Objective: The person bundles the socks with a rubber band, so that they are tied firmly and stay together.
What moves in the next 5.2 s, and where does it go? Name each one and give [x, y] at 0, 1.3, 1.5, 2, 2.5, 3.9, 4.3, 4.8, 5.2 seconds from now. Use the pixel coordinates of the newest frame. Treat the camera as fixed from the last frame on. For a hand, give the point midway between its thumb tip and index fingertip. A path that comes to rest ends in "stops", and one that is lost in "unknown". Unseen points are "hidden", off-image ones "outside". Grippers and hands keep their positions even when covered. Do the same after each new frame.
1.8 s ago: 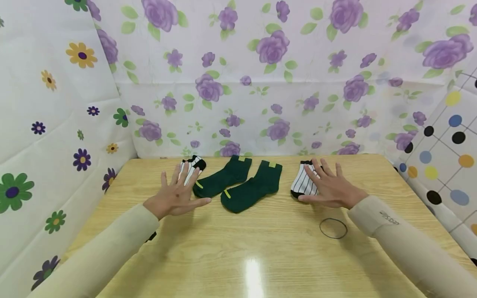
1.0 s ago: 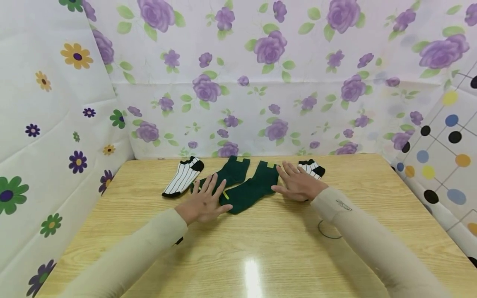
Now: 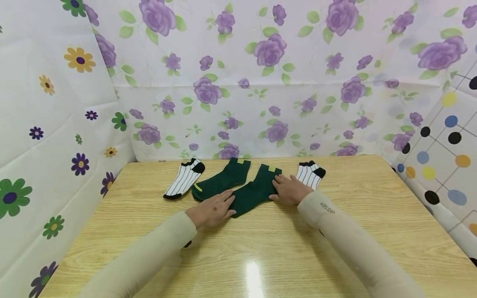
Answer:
dark green sock with yellow marks: [254, 193] [250, 209] [250, 212] stops
dark green sock with yellow marks: [224, 180] [224, 180] [224, 180] [224, 180] [224, 180] [224, 180] [222, 179] [228, 180] [235, 183]
left hand: [233, 202] [220, 214] [219, 216] [219, 217] [219, 216] [195, 193] [192, 196] [198, 190] [204, 190]
right hand: [268, 187] [271, 208] [272, 211] [274, 216] [274, 215] [248, 184] [240, 185] [243, 187] [251, 187]

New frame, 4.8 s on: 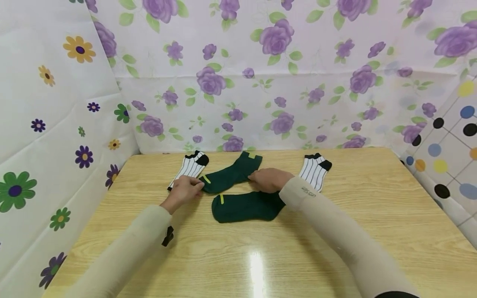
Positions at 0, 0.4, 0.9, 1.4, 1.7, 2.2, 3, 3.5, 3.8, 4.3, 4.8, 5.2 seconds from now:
dark green sock with yellow marks: [233, 175] [240, 178] [240, 178] [239, 177] [240, 177] [240, 175] [245, 176] [249, 183] [250, 188] [251, 198] [251, 203] [251, 202]
left hand: [202, 183] [208, 183] [206, 182] [207, 182] [207, 182] [205, 176] [207, 177] [208, 183] [209, 188] [210, 194] [210, 199] [212, 200]
right hand: [247, 180] [256, 180] [268, 162] [268, 163] [267, 165] [267, 158] [277, 161] [281, 167] [284, 173] [287, 183] [287, 189] [287, 191]

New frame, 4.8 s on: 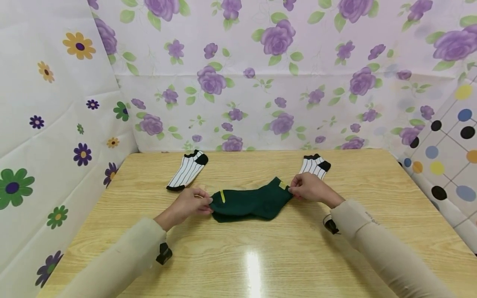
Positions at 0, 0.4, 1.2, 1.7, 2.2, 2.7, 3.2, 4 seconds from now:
dark green sock with yellow marks: [250, 218] [250, 218] [252, 207] [252, 201] hidden hidden hidden hidden
dark green sock with yellow marks: [252, 202] [254, 201] [252, 193] [253, 188] [267, 189] stops
white pinstriped sock with black toe and heel: [313, 168] [313, 168] [313, 168] [313, 168] [313, 168] [313, 171] [313, 175] [312, 183]
left hand: [209, 198] [211, 200] [210, 192] [209, 186] [222, 181] [264, 186] [288, 192] [292, 195]
right hand: [287, 189] [287, 191] [283, 187] [282, 183] [295, 187] [298, 192] [296, 197] [319, 176]

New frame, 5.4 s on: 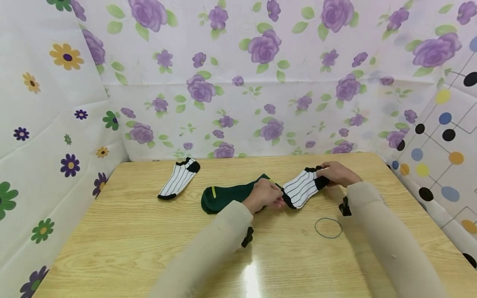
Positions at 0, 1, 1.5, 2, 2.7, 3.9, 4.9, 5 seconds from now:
white pinstriped sock with black toe and heel: [303, 188] [285, 186] [268, 186] [252, 187] [242, 192] [231, 195] stops
left hand: [279, 193] [255, 187] [237, 183] [221, 183] [213, 186] [174, 194] [168, 197] [168, 197]
right hand: [312, 170] [300, 172] [288, 171] [274, 176] [266, 182] [247, 175] [231, 177] [230, 176]

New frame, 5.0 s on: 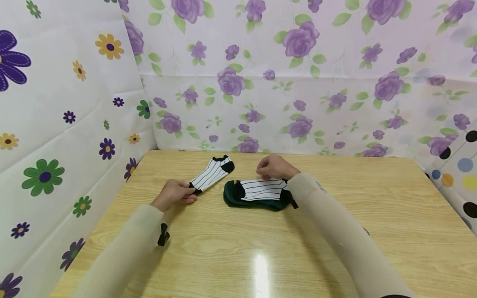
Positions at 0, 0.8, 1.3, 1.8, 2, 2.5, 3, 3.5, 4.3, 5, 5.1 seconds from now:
white pinstriped sock with black toe and heel: [211, 175] [223, 174] [223, 174] [222, 167] [227, 165] [241, 165] [251, 172] [262, 184] [264, 188] stops
left hand: [193, 188] [201, 183] [201, 183] [200, 176] [202, 173] [213, 171] [221, 173] [232, 179] [236, 182] [271, 175] [273, 175]
right hand: [254, 172] [246, 165] [241, 163] [243, 155] [249, 153] [261, 157] [272, 163] [285, 175] [303, 182] [354, 218] [354, 221]

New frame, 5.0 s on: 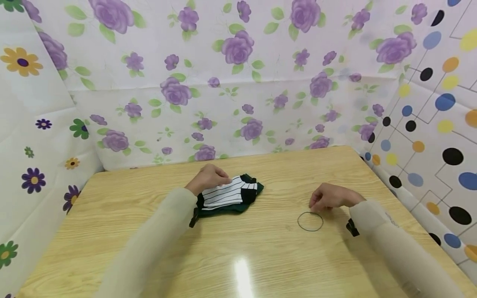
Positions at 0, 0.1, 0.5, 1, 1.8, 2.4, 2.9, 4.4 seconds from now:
dark green sock with yellow marks: [228, 209] [228, 209] [228, 209] [233, 210] [232, 217] [231, 217] [232, 217] [239, 211]
thin dark rubber band: [310, 221] [310, 221] [310, 221] [297, 198] [265, 174] [251, 181] [243, 184] [244, 184]
left hand: [228, 179] [230, 179] [233, 179] [237, 185] [240, 186] [238, 185] [239, 185] [239, 180]
right hand: [306, 207] [307, 210] [307, 211] [295, 187] [264, 168] [246, 176] [245, 185] [250, 186]

